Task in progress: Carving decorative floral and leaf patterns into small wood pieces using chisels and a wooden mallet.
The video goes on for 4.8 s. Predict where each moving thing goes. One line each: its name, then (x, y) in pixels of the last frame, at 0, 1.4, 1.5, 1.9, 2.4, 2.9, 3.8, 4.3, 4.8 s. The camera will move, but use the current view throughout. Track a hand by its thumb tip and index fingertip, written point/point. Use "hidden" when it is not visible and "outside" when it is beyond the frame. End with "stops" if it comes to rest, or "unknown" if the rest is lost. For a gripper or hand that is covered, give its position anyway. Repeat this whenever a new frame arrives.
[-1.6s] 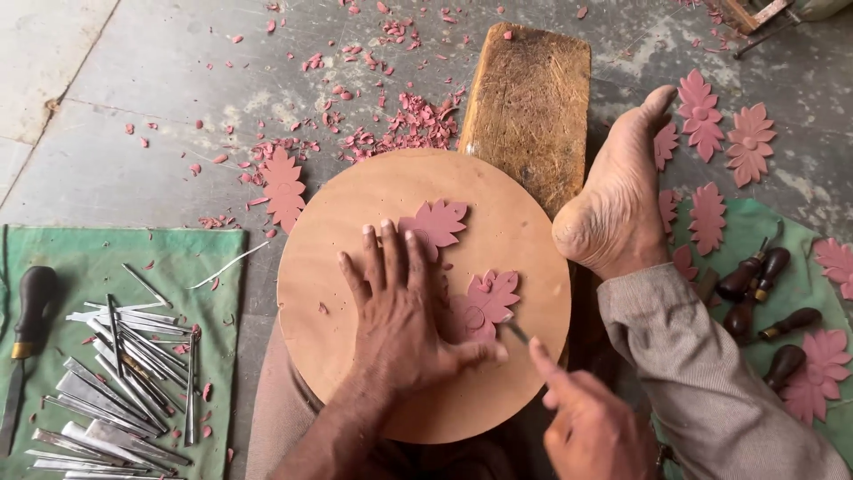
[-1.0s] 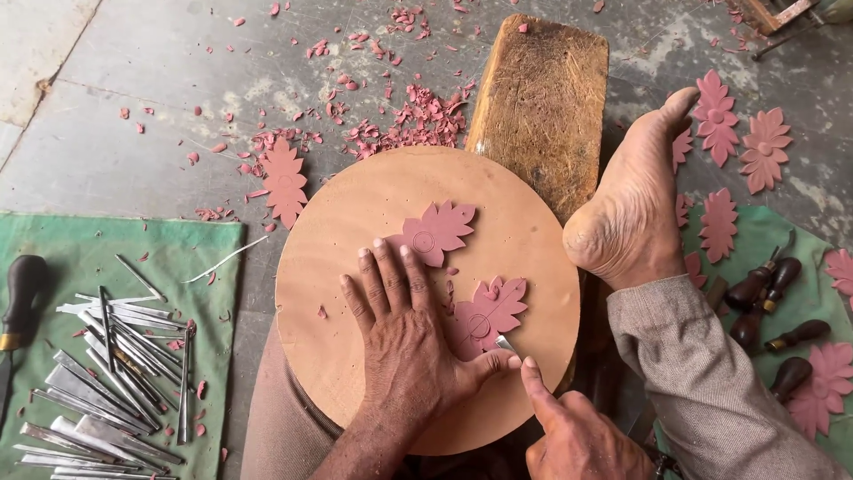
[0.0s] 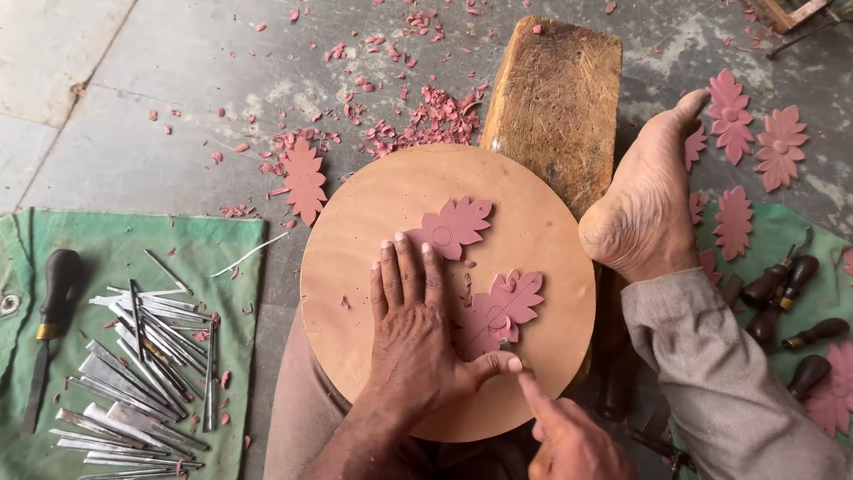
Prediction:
round wooden work board: (448, 293) (427, 298) (426, 298) (437, 303) (458, 284) (452, 279) (454, 277) (459, 284) (457, 275)
pink floral wood piece: (496, 317) (475, 325) (475, 322) (465, 341) (465, 341) (461, 318) (462, 317) (472, 322) (466, 313)
dark-handled carving chisel: (517, 369) (588, 291) (595, 283) (532, 341) (495, 362) (503, 344) (494, 335) stops
left hand: (521, 373)/(417, 246) (500, 349)/(404, 249) (506, 349)/(405, 244) (371, 260)/(291, 225) (401, 177)/(390, 156) (491, 360)/(385, 259) (485, 342)/(387, 261) (476, 327)/(386, 261) (495, 343)/(389, 257)
right hand: (551, 447)/(523, 362) (559, 407)/(539, 343) (588, 390)/(571, 326) (549, 391)/(546, 337) (570, 284)/(573, 222) (533, 430)/(512, 358) (547, 399)/(509, 332) (547, 397)/(516, 335) (535, 420)/(509, 350)

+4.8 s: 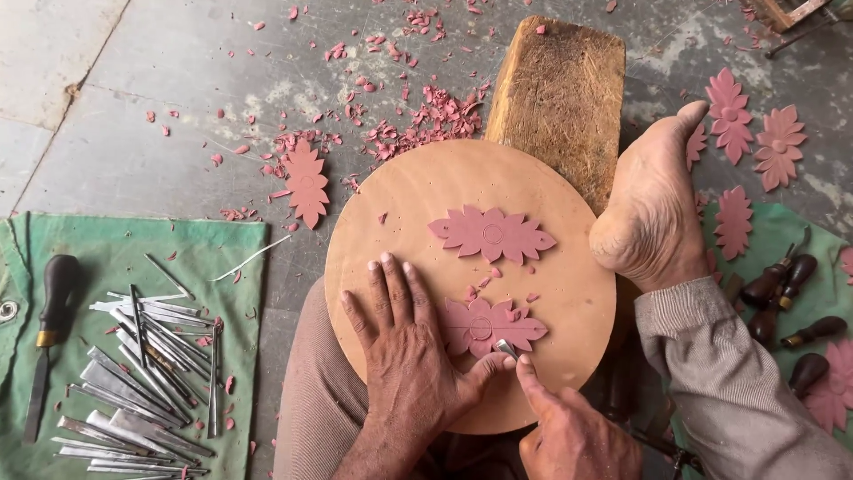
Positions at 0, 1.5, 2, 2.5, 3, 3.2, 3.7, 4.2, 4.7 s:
round wooden work board: (471, 287) (474, 282) (476, 282) (473, 283) (470, 281) (469, 278) (484, 311) (493, 365) (485, 355)
pink floral wood piece: (481, 328) (481, 323) (479, 324) (477, 322) (475, 323) (473, 322) (499, 347) (523, 412) (523, 412)
pink floral wood piece: (492, 233) (492, 233) (492, 233) (492, 233) (492, 233) (492, 233) (492, 233) (492, 233) (497, 306)
dark-handled carving chisel: (509, 351) (513, 345) (507, 329) (511, 341) (506, 335) (500, 328) (610, 227) (575, 371) (521, 328)
left hand: (510, 358)/(399, 268) (515, 356)/(404, 256) (507, 345)/(403, 256) (513, 355)/(400, 255) (509, 344)/(398, 255) (499, 335)/(399, 252) (463, 301)/(401, 245) (405, 338)/(345, 298) (517, 345)/(401, 232)
right hand: (549, 435)/(520, 361) (554, 431)/(523, 353) (578, 358)/(521, 313) (561, 408)/(523, 338) (556, 411)/(517, 335) (561, 381)/(513, 320) (616, 328)/(594, 276) (593, 416)/(584, 370) (560, 391)/(530, 336)

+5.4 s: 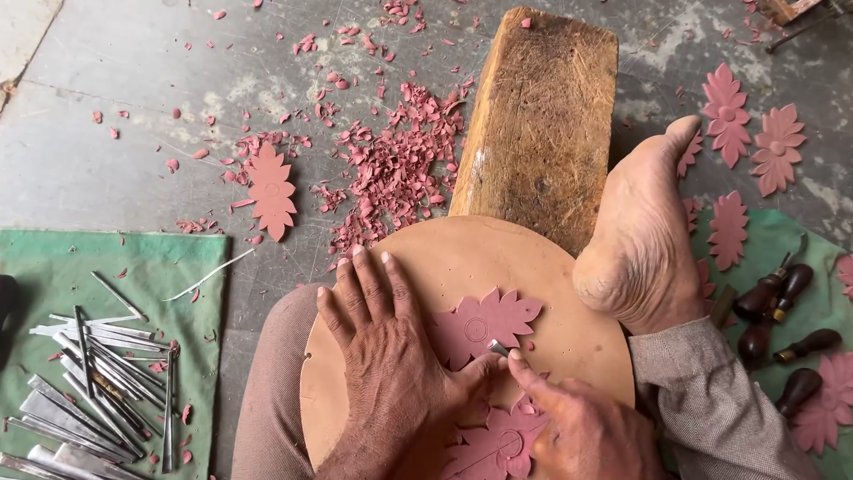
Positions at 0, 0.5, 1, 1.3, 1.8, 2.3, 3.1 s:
round wooden work board: (467, 380) (468, 394) (465, 401) (468, 401) (474, 391) stops
dark-handled carving chisel: (500, 349) (497, 349) (499, 350) (512, 366) (507, 357) stops
left hand: (503, 359)/(377, 255) (502, 363)/(377, 266) (497, 373)/(373, 266) (508, 391)/(381, 258) (502, 379)/(389, 256) (493, 365)/(383, 259) (495, 369)/(389, 256)
right hand: (551, 436)/(516, 360) (555, 405)/(517, 353) (574, 400)/(520, 352) (562, 434)/(532, 365) (548, 432)/(516, 363) (535, 440)/(512, 354) (537, 436)/(510, 364)

